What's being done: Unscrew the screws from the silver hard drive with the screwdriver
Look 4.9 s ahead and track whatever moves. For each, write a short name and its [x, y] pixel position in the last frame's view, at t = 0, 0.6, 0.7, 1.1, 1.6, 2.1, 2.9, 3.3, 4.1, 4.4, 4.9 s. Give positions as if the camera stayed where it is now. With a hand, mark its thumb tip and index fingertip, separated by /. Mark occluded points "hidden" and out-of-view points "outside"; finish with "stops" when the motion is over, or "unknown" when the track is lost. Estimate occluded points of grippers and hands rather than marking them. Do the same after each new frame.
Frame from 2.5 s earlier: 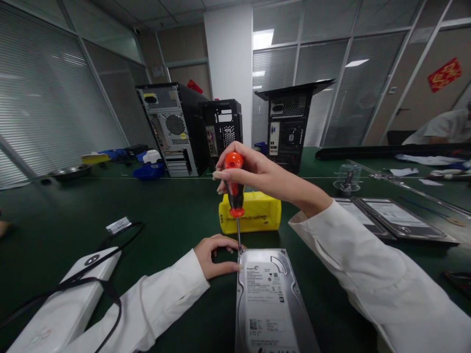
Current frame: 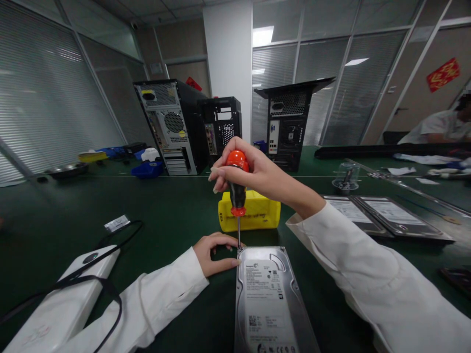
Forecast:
right hand: [221, 173]/[222, 165] [221, 171]/[219, 166] [219, 176]/[217, 166] [232, 156]/[218, 162] [227, 174]/[220, 168] [229, 167]/[206, 156] [233, 162]/[214, 161] [222, 174]/[222, 166] [220, 177]/[217, 171] [221, 163]/[210, 167] [216, 181]/[218, 169]

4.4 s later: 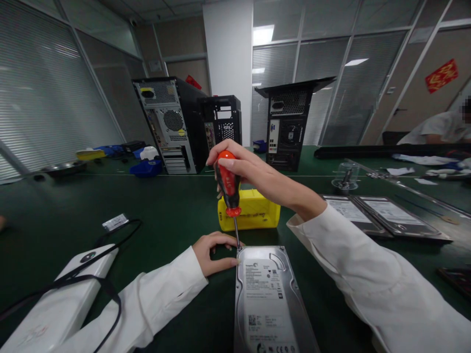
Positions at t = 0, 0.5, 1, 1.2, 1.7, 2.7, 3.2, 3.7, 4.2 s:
right hand: [222, 161]/[210, 165] [217, 179]/[219, 167] [226, 156]/[221, 165] [222, 168]/[225, 165] [228, 153]/[220, 159] [221, 176]/[225, 162] [222, 168]/[220, 163] [222, 160]/[210, 161] [220, 173]/[219, 162]

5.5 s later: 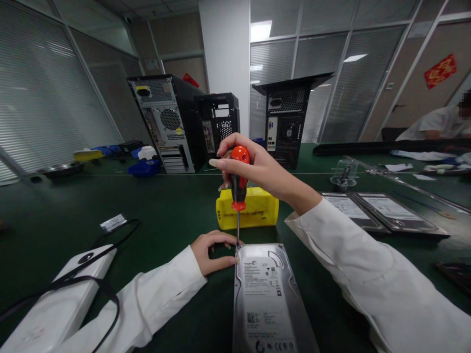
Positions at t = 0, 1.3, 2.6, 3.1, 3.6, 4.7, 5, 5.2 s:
red and black screwdriver: [239, 192] [240, 193] [235, 192] [233, 191] [237, 193] [235, 193] [232, 198] [233, 205]
left hand: [236, 261]/[241, 244] [236, 261]/[241, 244] [237, 262]/[242, 243] [237, 261]/[241, 244] [236, 261]/[240, 244] [237, 263]/[240, 245] [237, 274]/[240, 248] [238, 278]/[241, 248]
right hand: [221, 163]/[221, 156] [221, 161]/[224, 156] [228, 153]/[211, 150] [226, 150]/[211, 153] [219, 166]/[222, 160] [226, 153]/[221, 156] [226, 154]/[212, 161] [231, 165]/[211, 169]

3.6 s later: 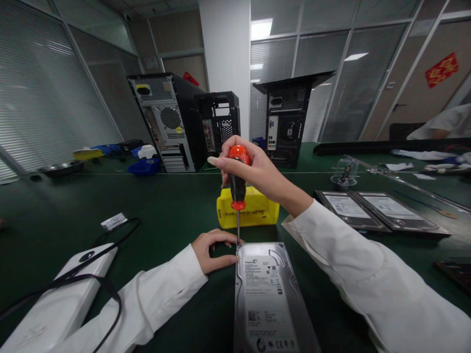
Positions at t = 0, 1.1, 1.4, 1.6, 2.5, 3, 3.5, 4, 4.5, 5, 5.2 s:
red and black screwdriver: [238, 192] [236, 192] [233, 197] [235, 204] [241, 196] [229, 193] [235, 188] [239, 190] stops
left hand: [237, 260]/[241, 243] [238, 261]/[241, 244] [238, 273]/[241, 247] [239, 277]/[242, 246] [241, 276]/[242, 247] [239, 279]/[240, 247] [241, 277]/[242, 247] stops
right hand: [220, 165]/[223, 159] [228, 152]/[222, 155] [228, 153]/[213, 160] [232, 164]/[212, 168] [232, 148]/[225, 170] [212, 152]/[219, 168] [218, 152]/[224, 155] [226, 159]/[229, 163] [226, 169]/[224, 169] [225, 178]/[221, 170] [226, 176]/[226, 169]

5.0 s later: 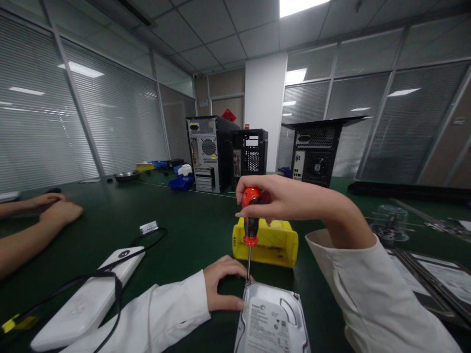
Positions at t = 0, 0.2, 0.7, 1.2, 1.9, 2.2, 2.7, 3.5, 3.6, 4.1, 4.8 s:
left hand: [246, 314]/[253, 283] [246, 314]/[253, 283] [247, 314]/[253, 283] [247, 314]/[253, 283] [247, 315]/[253, 283] [246, 315]/[252, 283] [245, 314]/[252, 283] [246, 317]/[254, 284] [246, 318]/[253, 283] [243, 325]/[252, 283] [246, 320]/[253, 284]
right hand: [242, 216]/[241, 205] [244, 213]/[245, 204] [243, 213]/[244, 204] [241, 211]/[243, 204] [244, 193]/[244, 202] [243, 192]/[247, 207] [243, 196]/[244, 199] [243, 194]/[249, 200] [245, 196]/[248, 200] [242, 204]/[246, 199] [244, 190]/[245, 203]

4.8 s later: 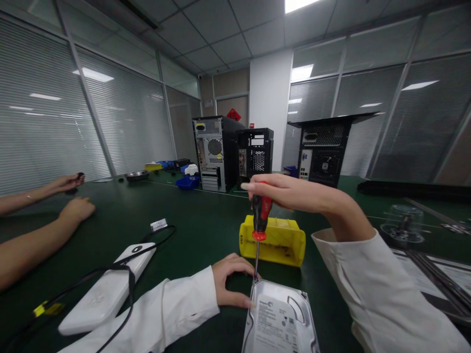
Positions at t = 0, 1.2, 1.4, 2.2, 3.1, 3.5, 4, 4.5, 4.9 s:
right hand: [252, 188]/[252, 201] [250, 187]/[247, 203] [247, 190]/[246, 202] [247, 194]/[246, 196] [249, 200]/[250, 201] [248, 206]/[253, 205] [249, 197]/[249, 202] [247, 202]/[251, 205] [246, 193]/[245, 201]

